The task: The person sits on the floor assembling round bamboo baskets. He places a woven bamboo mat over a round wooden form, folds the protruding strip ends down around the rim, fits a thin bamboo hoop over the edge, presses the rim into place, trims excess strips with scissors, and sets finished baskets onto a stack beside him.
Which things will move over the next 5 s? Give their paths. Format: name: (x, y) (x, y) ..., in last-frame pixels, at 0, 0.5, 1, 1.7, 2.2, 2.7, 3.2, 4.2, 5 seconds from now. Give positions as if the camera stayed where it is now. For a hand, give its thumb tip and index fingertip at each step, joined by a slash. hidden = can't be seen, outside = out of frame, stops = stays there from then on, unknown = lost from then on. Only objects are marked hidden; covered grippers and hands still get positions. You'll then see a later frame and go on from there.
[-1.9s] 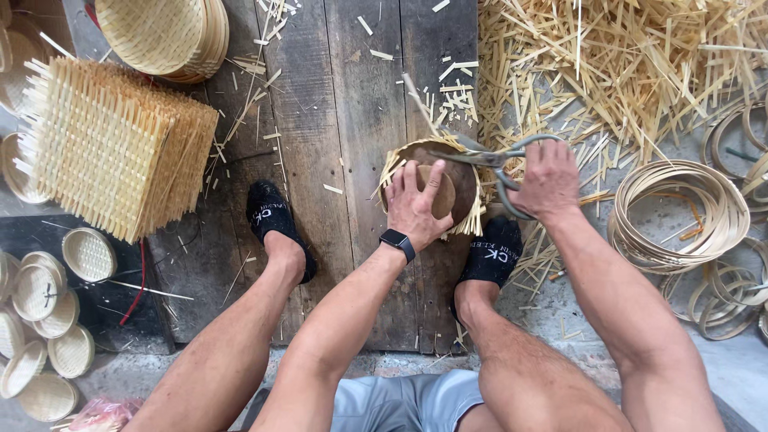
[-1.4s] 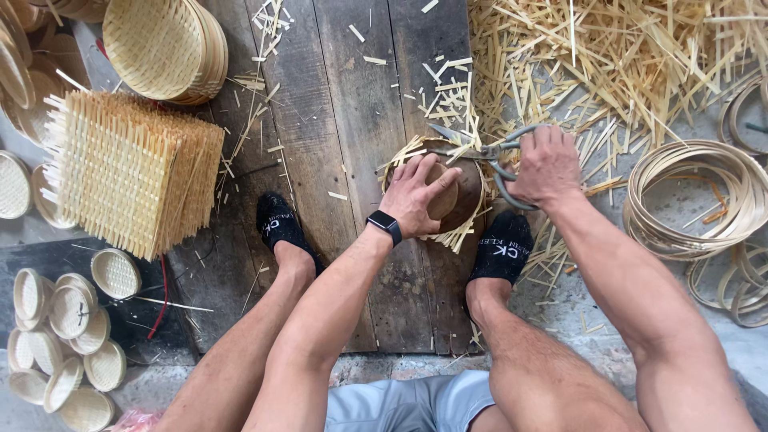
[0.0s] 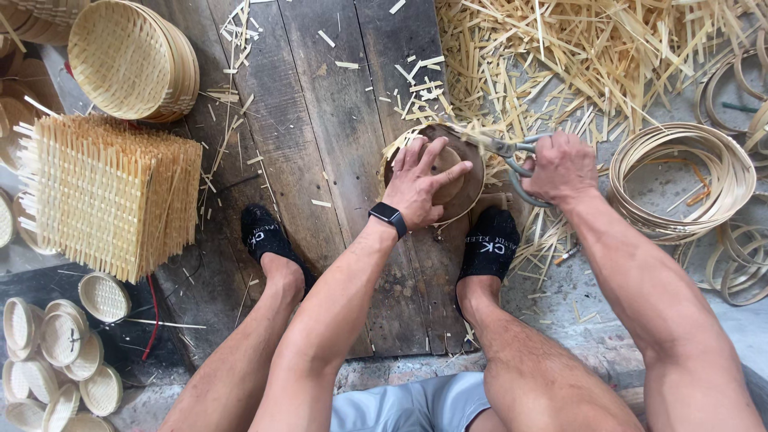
large metal scissors: (506, 150) (521, 154) (511, 152) (499, 149) (509, 151) (507, 151) (550, 114) (551, 107) (551, 107)
round wooden form: (437, 173) (430, 167) (430, 171) (428, 171) (430, 174) (432, 179) (434, 194) (429, 197) (424, 172)
round woven bamboo basket: (434, 174) (428, 168) (429, 172) (427, 172) (429, 176) (431, 179) (434, 193) (429, 196) (424, 172)
left hand: (433, 207)/(470, 164) (457, 209)/(448, 143) (446, 208)/(456, 149) (446, 209)/(447, 149) (440, 216)/(463, 169) (429, 223)/(463, 194) (441, 164)/(418, 131) (389, 186)/(384, 180) (407, 209)/(410, 208)
right hand: (531, 158)/(547, 155) (540, 155)/(556, 159) (529, 157)/(551, 154) (524, 152)/(537, 154) (529, 150)/(550, 159) (528, 158)/(545, 151) (535, 162)/(575, 129) (466, 189)/(477, 193) (462, 194)/(459, 202)

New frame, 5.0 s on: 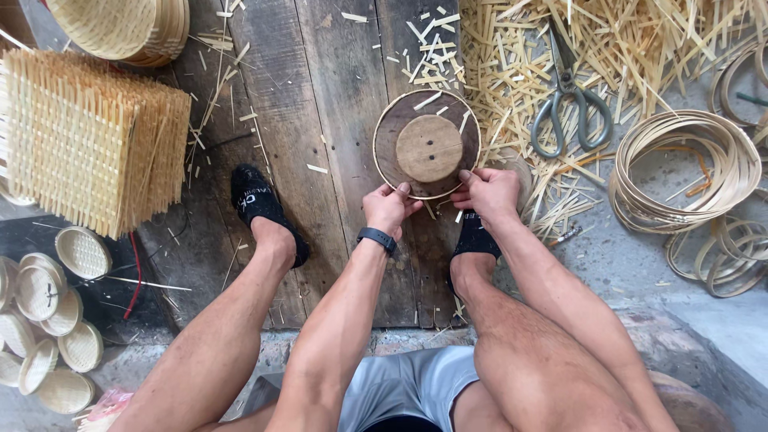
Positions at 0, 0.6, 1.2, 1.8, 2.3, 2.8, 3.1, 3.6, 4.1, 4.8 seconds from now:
round wooden form: (427, 144) (441, 162) (464, 164) (514, 152) (415, 162) (362, 173) (388, 156) (406, 129) stops
round woven bamboo basket: (427, 144) (429, 139) (381, 149) outside hidden hidden hidden hidden hidden hidden
woven bamboo mat: hidden hidden hidden hidden hidden hidden hidden (39, 140) (54, 129) (10, 138)
left hand: (405, 182)/(409, 182) (416, 153)/(410, 126) (332, 119)/(348, 134) (275, 56)/(286, 58) (371, 148)/(392, 158) (319, 168)/(336, 164) (346, 154)/(355, 151) (169, 110)/(92, 86) (128, 159)/(68, 131) (50, 65)/(58, 59)
right hand: (463, 170)/(459, 179) (429, 167)/(457, 138) (499, 167)/(471, 143) (549, 157)/(529, 133) (490, 146)/(488, 132) (501, 182)/(501, 198) (527, 164)/(513, 175) (467, 184)/(462, 181) (466, 175)/(464, 174) (490, 139)/(482, 143)

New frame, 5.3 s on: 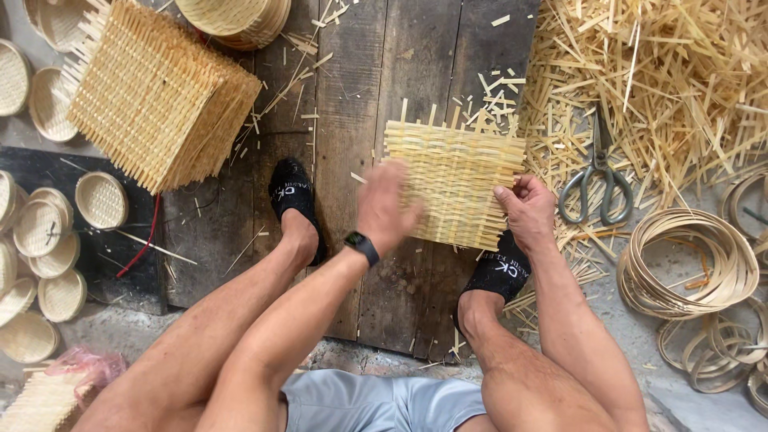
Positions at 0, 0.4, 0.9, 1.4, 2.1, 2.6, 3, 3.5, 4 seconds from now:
thin bamboo hoop: hidden hidden hidden (731, 266) (708, 270) (745, 247) (554, 296) (526, 316) (458, 163)
left hand: (415, 202)/(403, 170) (398, 181)/(391, 173) (356, 169)/(330, 152) (368, 154)/(340, 130) (464, 205)/(463, 193) (503, 197)/(512, 206) (508, 209)/(521, 218) (483, 162)/(472, 236) (376, 118)/(405, 125)
right hand: (497, 188)/(506, 179) (501, 183)/(511, 175) (638, 277)/(665, 267) (694, 294)/(691, 292) (695, 296)/(693, 292) (727, 320)/(727, 306) (562, 282)/(589, 242) (498, 236)/(496, 226) (449, 260)/(459, 249)

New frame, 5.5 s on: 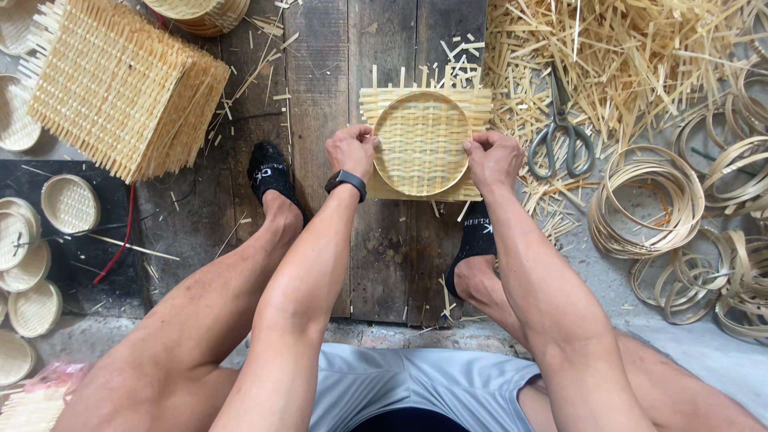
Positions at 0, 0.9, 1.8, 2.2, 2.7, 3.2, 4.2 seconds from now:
large metal scissors: (559, 122) (559, 122) (559, 122) (559, 122) (559, 122) (559, 122) (524, 179)
round wooden form: hidden hidden hidden hidden hidden (433, 139) (419, 161)
woven bamboo mat: (424, 142) (424, 142) (439, 138) (425, 147) (425, 153) (432, 148) (422, 160)
thin bamboo hoop: (421, 143) (423, 145) (436, 148) (427, 154) (425, 158) (424, 160) (420, 165)
left hand: (374, 137)/(369, 128) (377, 145)/(371, 137) (423, 105)/(423, 104) (422, 105)/(422, 106) (425, 106)/(417, 112) (421, 181)/(428, 162) (441, 194)/(434, 132)
right hand: (469, 143)/(475, 139) (472, 140)/(478, 137) (399, 199)/(404, 139) (439, 109)/(439, 103) (480, 93)/(472, 103) (593, 175)/(598, 174) (512, 190)/(537, 176)

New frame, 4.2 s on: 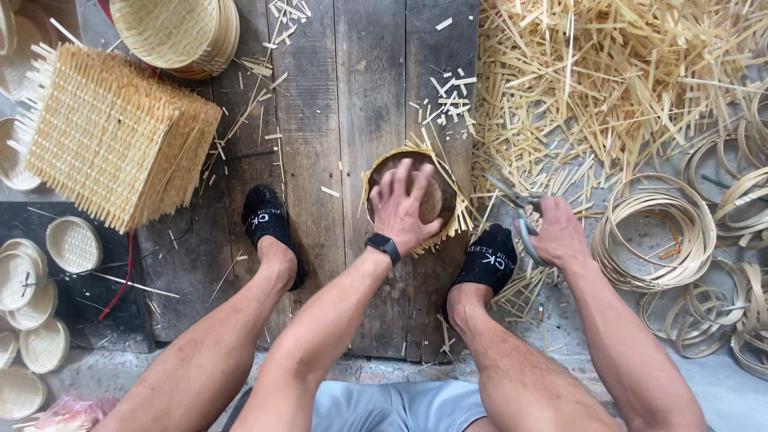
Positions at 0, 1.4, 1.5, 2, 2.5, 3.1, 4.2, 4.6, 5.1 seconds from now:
large metal scissors: (523, 211) (496, 183) (491, 181) (479, 176) (471, 173) (489, 178) (489, 184) (492, 185) (488, 180)
round wooden form: (414, 194) (418, 199) (418, 198) (419, 202) (419, 207) (420, 202) (420, 205) stops
left hand: (438, 226)/(429, 167) (451, 226)/(419, 167) (446, 224)/(428, 169) (426, 241)/(451, 190) (401, 248)/(450, 212) (426, 234)/(443, 186) (422, 239)/(447, 192) (412, 244)/(451, 206) (410, 247)/(451, 208)
right hand: (512, 220)/(539, 204) (519, 188)/(529, 183) (505, 194)/(529, 182) (496, 194)/(521, 179) (492, 193)/(510, 177) (515, 181)/(522, 178) (511, 194)/(525, 186) (514, 193)/(525, 189) (502, 188)/(516, 182)

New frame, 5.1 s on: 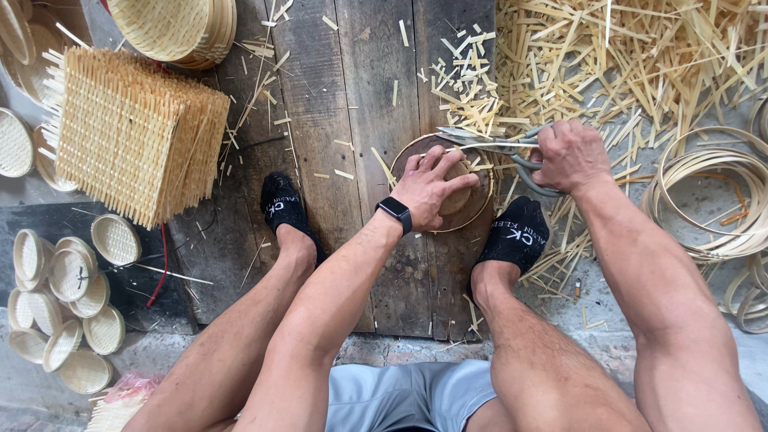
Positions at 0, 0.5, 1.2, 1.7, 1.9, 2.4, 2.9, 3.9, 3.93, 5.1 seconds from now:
large metal scissors: (516, 145) (587, 123) stops
round wooden form: (442, 184) (453, 188) (451, 193) (449, 189) (449, 188) (450, 166) (448, 163) (505, 186) (511, 183) (458, 160)
woven bamboo mat: (442, 184) (453, 188) (451, 191) (450, 187) (451, 188) (451, 167) (448, 165) (387, 161) (384, 161) hidden
thin bamboo hoop: (442, 184) (453, 188) (451, 191) (450, 187) (451, 188) (451, 167) (448, 165) (387, 161) (384, 161) hidden
left hand: (433, 223)/(476, 179) (458, 161)/(429, 128) (460, 142)/(450, 138) (406, 175)/(399, 173) (409, 186)/(403, 182) (431, 206)/(433, 206) (427, 206)/(407, 188) (326, 134)/(354, 154) (325, 137)/(352, 152) (413, 137)/(426, 138)
right hand: (533, 153)/(550, 144) (567, 164)/(621, 134) (494, 171)/(497, 170) (492, 191)/(496, 186) (494, 190)/(496, 188) (493, 195)/(489, 193) (491, 182)/(509, 172) (539, 213)/(517, 174) (543, 211)/(522, 171) (529, 147)/(485, 148)

